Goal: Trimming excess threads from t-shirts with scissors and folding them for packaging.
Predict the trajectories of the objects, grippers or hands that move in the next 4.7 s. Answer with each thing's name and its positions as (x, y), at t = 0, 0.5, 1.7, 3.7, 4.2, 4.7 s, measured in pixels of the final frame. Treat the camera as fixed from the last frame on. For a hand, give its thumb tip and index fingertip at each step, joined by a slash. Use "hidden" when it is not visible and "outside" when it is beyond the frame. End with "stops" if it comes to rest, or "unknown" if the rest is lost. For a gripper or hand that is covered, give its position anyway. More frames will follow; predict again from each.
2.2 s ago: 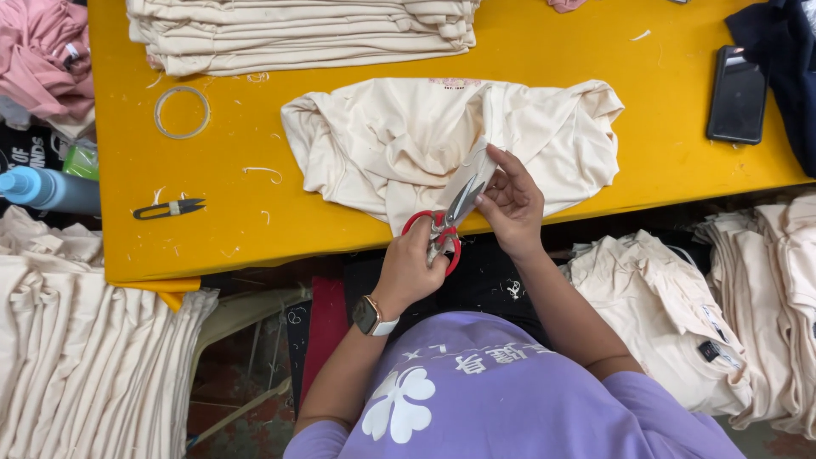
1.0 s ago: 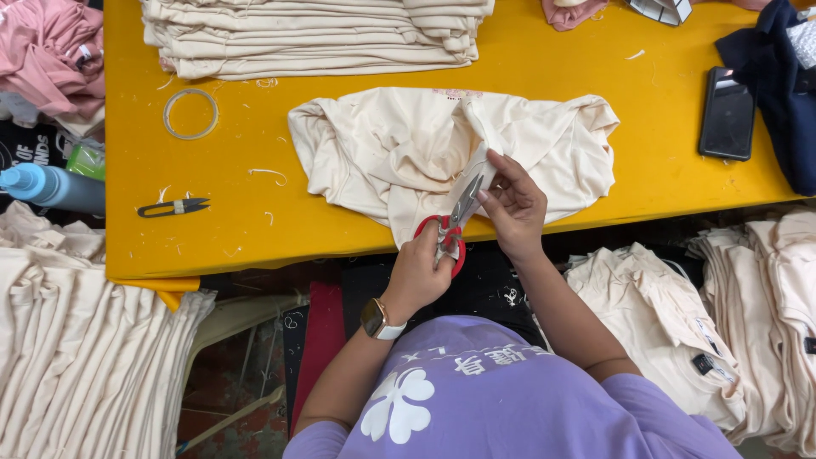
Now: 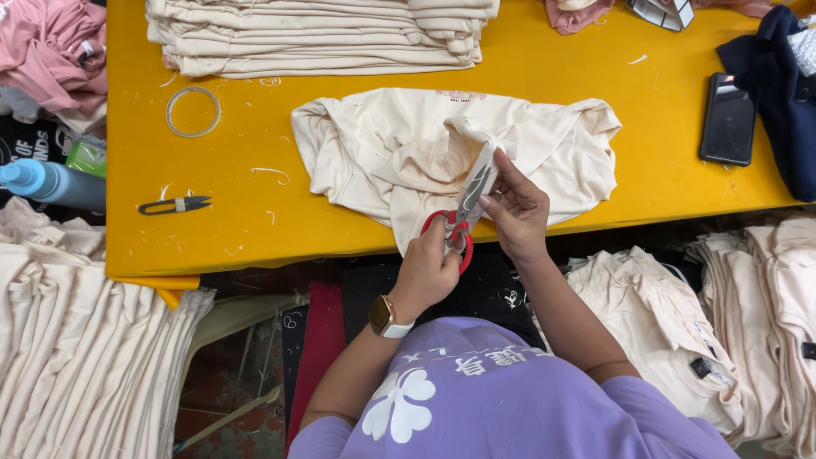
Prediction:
cream FUBU t-shirt: (451, 154) (450, 155) (454, 162) (502, 68) outside outside
red-handled scissors: (459, 221) (459, 217) (243, 198) (234, 194) stops
left hand: (452, 254)/(454, 228) (456, 252)/(456, 219) (247, 203)/(233, 197) (127, 150)/(129, 90) unknown
right hand: (480, 198)/(502, 154) (479, 198)/(500, 154) (578, 161)/(565, 159) unknown

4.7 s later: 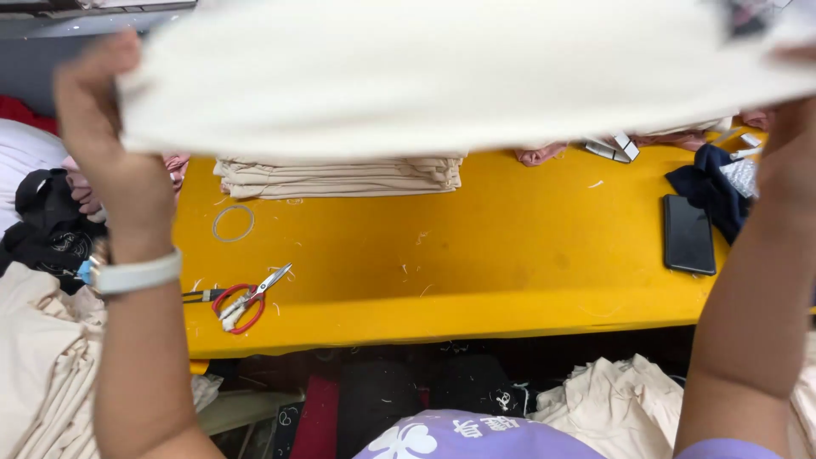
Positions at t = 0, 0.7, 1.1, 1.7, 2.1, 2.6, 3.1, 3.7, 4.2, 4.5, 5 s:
cream FUBU t-shirt: (446, 77) (424, 173) (431, 236) (425, 238) (424, 235) stops
left hand: (155, 83)/(126, 69) (293, 306)/(287, 306) (283, 390)/(288, 375) (318, 300)/(316, 295) (326, 302)/(324, 299) (320, 297)/(320, 296) stops
right hand: (742, 114)/(747, 93) (589, 294)/(581, 288) (608, 373)/(599, 375) (655, 230)/(697, 222) (694, 248)/(725, 234) (730, 229)/(717, 236) (694, 254)/(717, 234) (706, 242)/(717, 231) (706, 254)/(718, 233) (698, 233)/(719, 232) (712, 235)/(725, 232)

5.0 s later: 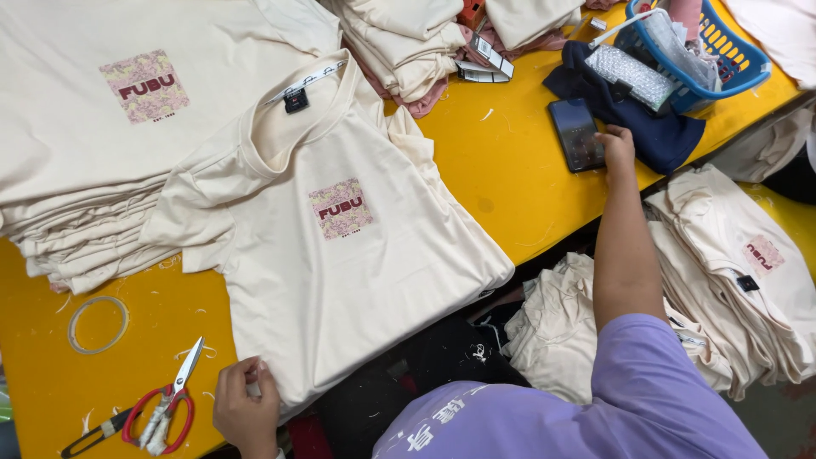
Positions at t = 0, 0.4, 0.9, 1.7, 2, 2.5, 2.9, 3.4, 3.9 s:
left hand: (256, 364)/(257, 363) (257, 367)/(258, 365) (257, 365)/(259, 362) (261, 367)/(262, 364) (261, 367)/(262, 364) (261, 368)/(262, 363) (266, 371)/(264, 366) (172, 210)/(157, 188) (218, 147)/(209, 138)
right hand: (599, 134)/(607, 126) (592, 114)/(579, 100) (598, 116)/(585, 106) (598, 122)/(591, 104) (590, 123)/(582, 109) (587, 126)/(580, 111) (585, 126)/(582, 112) (431, 116)/(435, 113) (372, 105)/(367, 87)

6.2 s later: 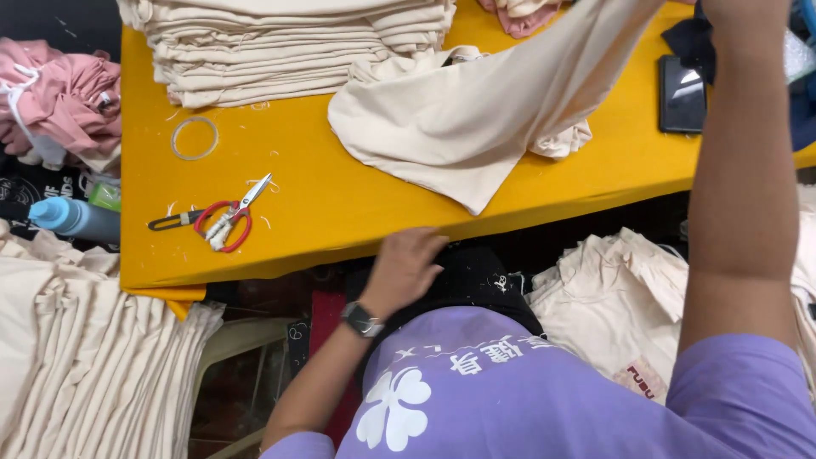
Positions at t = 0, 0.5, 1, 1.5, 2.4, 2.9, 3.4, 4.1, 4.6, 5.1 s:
cream FUBU t-shirt: hidden (435, 82) (422, 161) (425, 176) (427, 159) (433, 85) (433, 164) (441, 161) (440, 155) (349, 223)
left hand: (437, 265)/(441, 238) (133, 171)/(139, 135) outside (280, 102)/(278, 98) (310, 191)/(293, 201) (188, 22)/(172, 8) (242, 257)/(245, 247) (346, 156)/(349, 149) (340, 214)/(342, 203) (340, 153)/(332, 133)

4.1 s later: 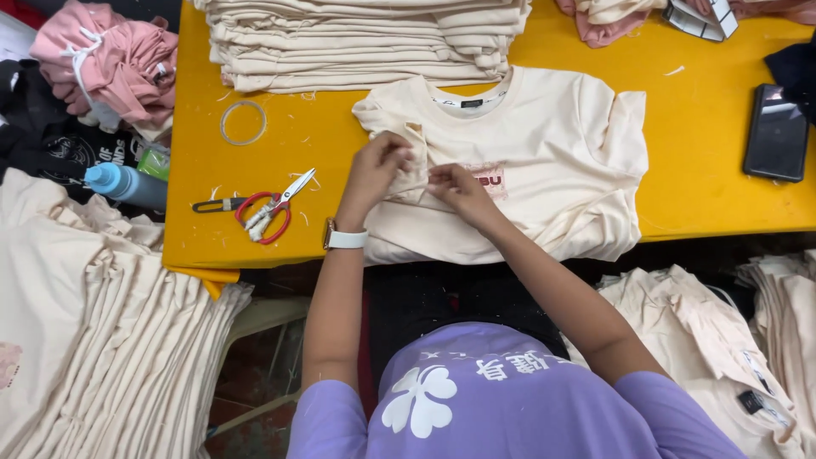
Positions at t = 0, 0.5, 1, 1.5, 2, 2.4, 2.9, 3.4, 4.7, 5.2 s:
cream FUBU t-shirt: (504, 172) (507, 170) (412, 246) (450, 178) (449, 160) (444, 148) (444, 145) (444, 145) (443, 150) (445, 152)
left hand: (401, 153)/(406, 146) (388, 213)/(390, 201) (398, 152)/(391, 128) (385, 99)/(362, 65) (374, 134)/(348, 102) (363, 128)/(338, 99) (363, 128)/(343, 103) (363, 127)/(347, 105) stops
right hand: (431, 191)/(433, 173) (398, 202)/(399, 194) (586, 341)/(555, 329) (662, 101)/(672, 94) (577, 158)/(587, 160) (705, 116)/(759, 107) (743, 131)/outside (739, 152)/(800, 145) (812, 148)/outside (797, 114)/(802, 95)

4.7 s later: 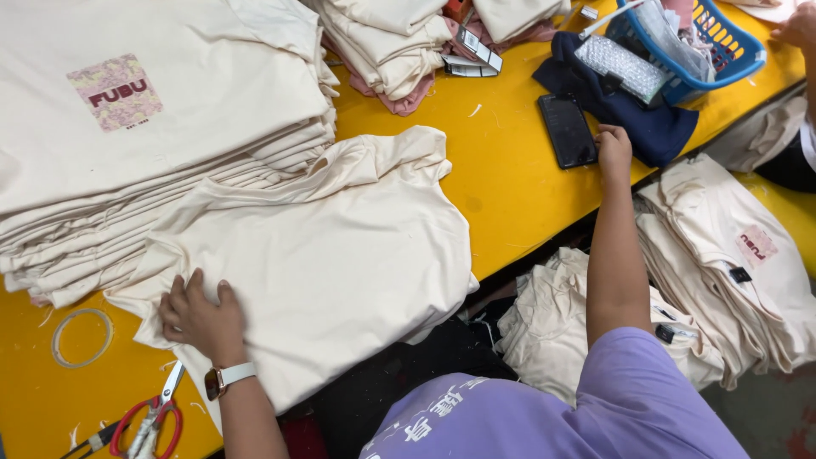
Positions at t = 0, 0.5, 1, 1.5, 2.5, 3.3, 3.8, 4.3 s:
cream FUBU t-shirt: (319, 268) (321, 268) (322, 267) (317, 262) (337, 277) (320, 380) (344, 310) (212, 299)
left hand: (225, 287)/(200, 274) (226, 287)/(204, 274) (227, 286)/(205, 274) (227, 283)/(207, 270) (207, 355)/(182, 360) outside (90, 358)/outside outside
right hand: (601, 136)/(599, 124) (578, 118)/(574, 102) (599, 144)/(610, 125) (578, 147)/(602, 125) (459, 202)/(472, 197) (547, 146)/(549, 130) (507, 127)/(494, 87) (535, 10)/(532, 12)

